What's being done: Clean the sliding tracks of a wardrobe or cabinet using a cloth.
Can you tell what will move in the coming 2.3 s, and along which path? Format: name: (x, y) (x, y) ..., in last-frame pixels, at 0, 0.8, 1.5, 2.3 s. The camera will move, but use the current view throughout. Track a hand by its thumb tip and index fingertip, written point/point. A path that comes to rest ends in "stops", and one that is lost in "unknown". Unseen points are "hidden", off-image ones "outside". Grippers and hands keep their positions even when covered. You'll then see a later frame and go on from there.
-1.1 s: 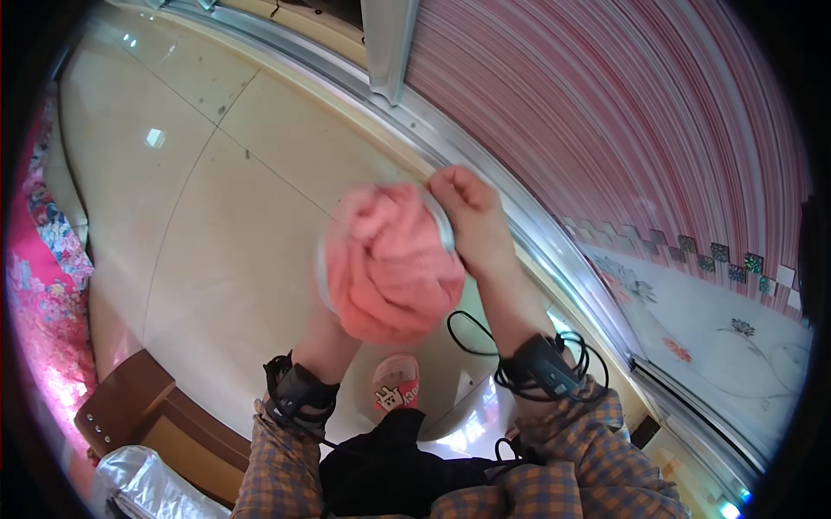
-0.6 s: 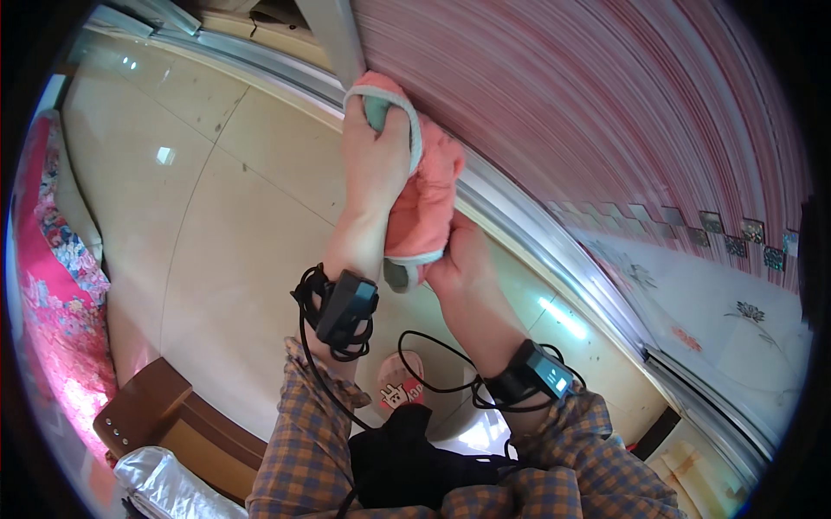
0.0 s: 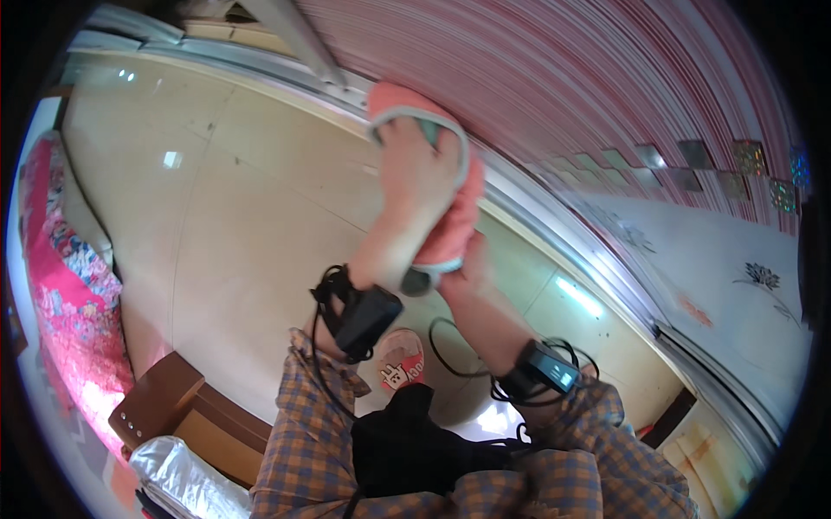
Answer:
pink cloth with pale trim: (448, 188) (411, 167) (422, 173) (534, 282)
left hand: (436, 124)/(404, 108) (373, 97)/(360, 88) (385, 100)/(374, 87) (540, 228)/(551, 219)
right hand: (453, 216)/(433, 201) (450, 202)/(427, 187) (449, 203)/(427, 189) (523, 287)/(510, 277)

